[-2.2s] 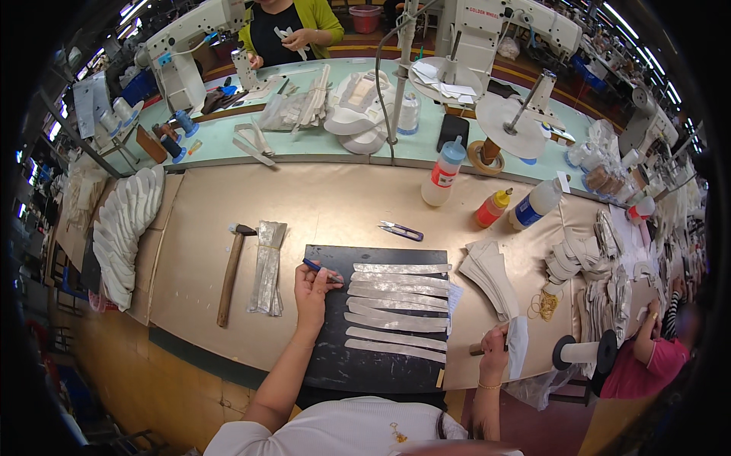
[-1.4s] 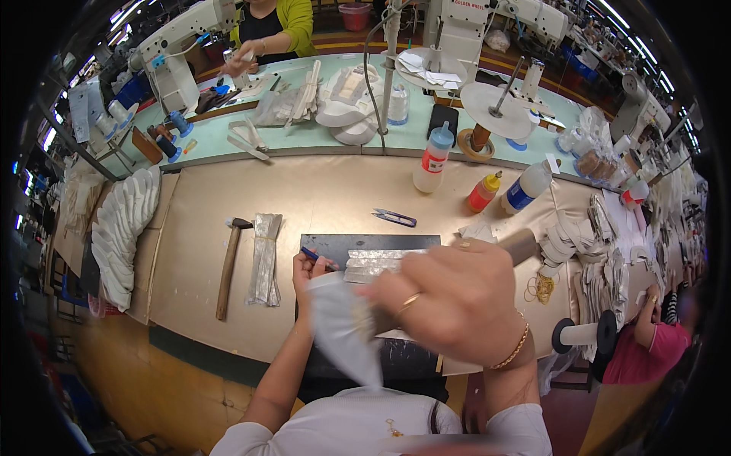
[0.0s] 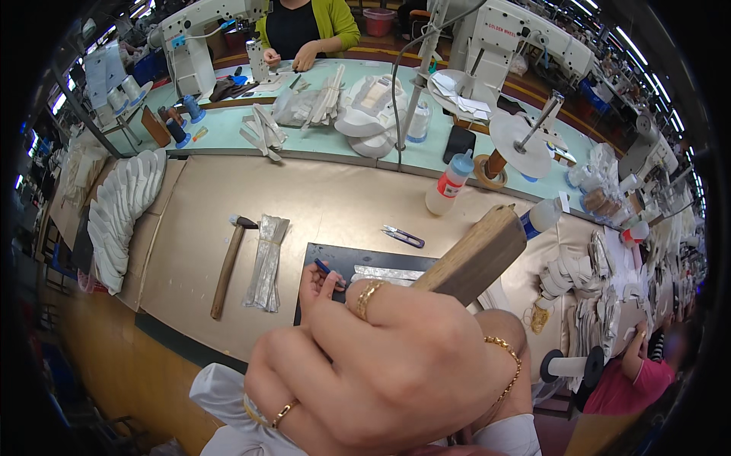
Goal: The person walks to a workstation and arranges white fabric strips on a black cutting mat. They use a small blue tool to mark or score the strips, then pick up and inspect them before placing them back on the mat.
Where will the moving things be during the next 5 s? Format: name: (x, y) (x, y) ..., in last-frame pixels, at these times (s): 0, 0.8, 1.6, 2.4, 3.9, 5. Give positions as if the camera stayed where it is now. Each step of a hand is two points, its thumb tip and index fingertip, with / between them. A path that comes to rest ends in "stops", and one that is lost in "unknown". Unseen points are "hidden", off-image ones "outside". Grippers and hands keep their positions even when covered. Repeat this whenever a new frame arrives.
cloth-wrapped hammer with wooden handle: (343, 359) (425, 298) (460, 324) (442, 269) (431, 283) (430, 273)
blue pen-like tool: hidden (320, 264) (361, 251) (379, 260) (361, 262) (358, 269)
right hand: (288, 365)/(333, 368) (424, 302)/(417, 280) (432, 329)/(445, 317) (419, 280)/(422, 256) (422, 295)/(430, 285) (419, 284)/(428, 290)

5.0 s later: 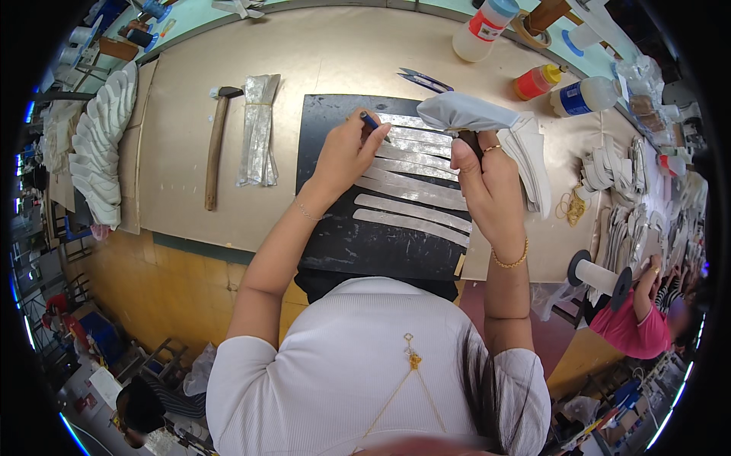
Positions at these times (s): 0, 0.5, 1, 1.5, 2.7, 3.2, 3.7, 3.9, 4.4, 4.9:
cloth-wrapped hammer with wooden handle: (468, 128) (466, 131) (419, 132) (456, 135) (445, 140) (444, 150) (448, 145) (453, 155) (452, 158) (448, 159)
blue pen-like tool: (370, 122) (376, 124) (387, 135) (366, 124) (371, 142) (380, 145) (380, 144) (375, 137) (368, 149) (376, 153)
left hand: (385, 127)/(374, 126) (390, 131)/(379, 127) (399, 141)/(387, 132) (387, 128)/(371, 131) (387, 146)/(377, 144) (391, 152)/(381, 145) (389, 152)/(381, 145) (383, 141)/(372, 139) (385, 159)/(375, 156) (389, 162)/(378, 157)
right hand: (454, 141)/(464, 150) (450, 146)/(460, 152) (419, 151)/(426, 124) (447, 151)/(456, 135) (439, 157)/(446, 139) (427, 169)/(429, 130) (439, 167)/(448, 150) (445, 172)/(453, 160) (443, 177)/(451, 165) (439, 178)/(449, 172)

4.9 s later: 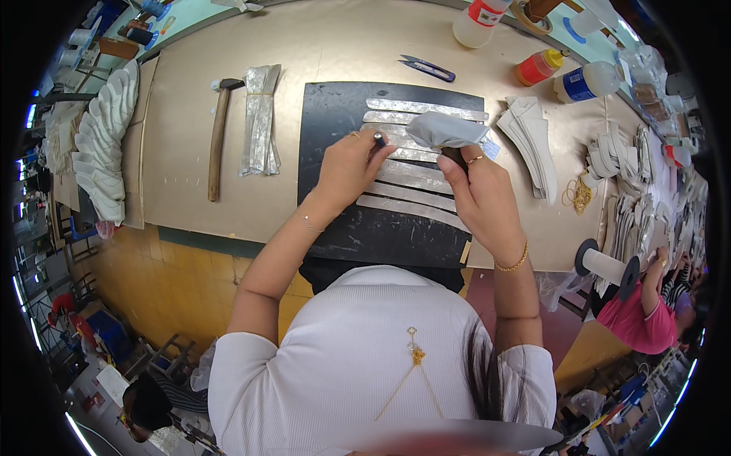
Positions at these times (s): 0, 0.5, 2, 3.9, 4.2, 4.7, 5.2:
cloth-wrapped hammer with wooden handle: (450, 141) (447, 141) (455, 154) (455, 185) (410, 192) (457, 173) (447, 178)
blue pen-like tool: (378, 139) (382, 144) (383, 159) (382, 171) (373, 170) (358, 168) (367, 176)
left hand: (392, 149)/(380, 143) (394, 150)/(381, 145) (394, 164)/(384, 158) (390, 181)/(378, 173) (381, 181)/(379, 170) (382, 174)/(367, 175) (389, 183)/(375, 179)
right hand: (441, 160)/(451, 155) (435, 164)/(441, 142) (444, 168)/(450, 155) (442, 202)/(446, 179) (416, 207)/(416, 175) (446, 187)/(459, 185) (441, 192)/(449, 176)

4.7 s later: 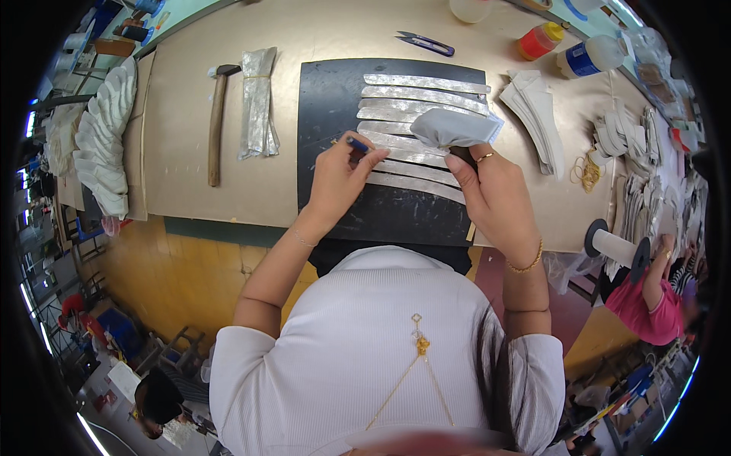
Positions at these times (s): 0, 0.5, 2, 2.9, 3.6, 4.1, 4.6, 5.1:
cloth-wrapped hammer with wooden handle: (457, 139) (446, 144) (457, 156) (415, 212) (528, 206) (515, 195) stops
blue pen-like tool: (358, 145) (368, 153) (367, 166) (385, 182) (275, 171) (280, 173) stops
set of silvery-white fabric strips: (411, 135) (411, 135) (411, 135) (411, 135) (411, 135) (393, 125) (385, 117) (385, 106)
left hand: (382, 150)/(368, 152) (390, 159)/(376, 156) (384, 174)/(377, 169) (388, 186)/(385, 174) (285, 177)/(273, 194) (284, 176)/(274, 192) (280, 166)/(274, 180) (279, 163)/(275, 175)
right hand: (447, 157)/(461, 157) (442, 164)/(450, 147) (451, 168)/(460, 163) (436, 209)/(427, 164) (531, 204)/(544, 192) (404, 191)/(411, 166) (402, 188)/(410, 175) (407, 161)/(415, 136)

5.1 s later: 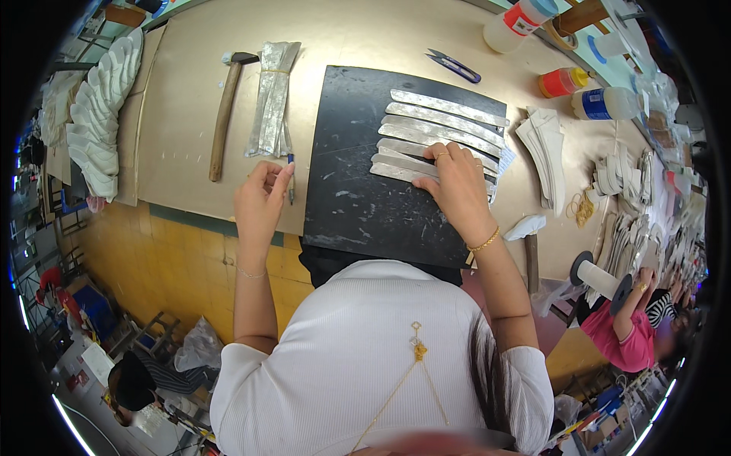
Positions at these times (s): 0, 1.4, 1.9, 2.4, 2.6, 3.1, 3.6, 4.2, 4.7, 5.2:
set of silvery-white fabric strips: (434, 142) (426, 127) (430, 142) (417, 110) (431, 116) (449, 126) (421, 118) (419, 120) (421, 127) (409, 135)
left hand: (290, 166)/(283, 177) (366, 143)/(361, 137) (397, 136)/(401, 124) (388, 133)/(381, 100) (406, 143)/(409, 108) (409, 140)/(418, 116) (391, 154)/(369, 100) (404, 140)/(411, 100) (403, 140)/(404, 123) (386, 131)/(383, 92)
right hand: (418, 180)/(430, 157) (421, 159)/(427, 138) (434, 181)/(442, 162) (429, 115)/(439, 100) (438, 100)/(445, 95) (458, 64)/(460, 63) (432, 115)/(438, 110) (421, 129)/(429, 109) (419, 142)/(419, 122) (406, 142)/(411, 134)

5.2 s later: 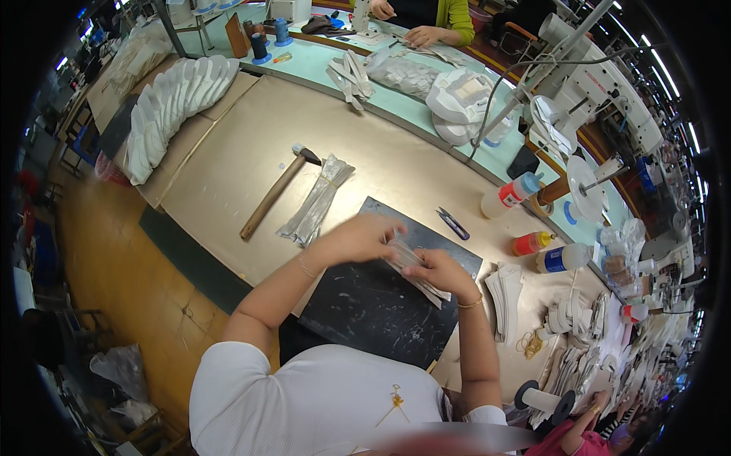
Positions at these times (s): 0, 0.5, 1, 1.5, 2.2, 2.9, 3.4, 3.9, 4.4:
set of silvery-white fabric strips: (411, 264) (375, 255) (329, 193) (326, 199) stops
loose bunch of silvery-white fabric strips: (351, 78) (351, 78) (351, 78) (351, 78) (346, 73) (330, 65) (348, 82) (423, 313) (408, 297)
left hand: (394, 258)/(399, 230) (378, 233)/(386, 227) (320, 169)/(316, 167) (336, 128)/(345, 98) (354, 103)/(362, 94) (317, 67)/(319, 60) (325, 69)/(332, 64) (413, 279)/(419, 280) (374, 257)/(392, 260)
right hand: (403, 271)/(407, 266) (370, 250)/(372, 249) (394, 233)/(394, 225) (398, 240)/(399, 236) (397, 243)/(398, 238) (396, 242)/(397, 238) (399, 238)/(412, 218) (408, 331)/(419, 279) (397, 303)/(412, 270)

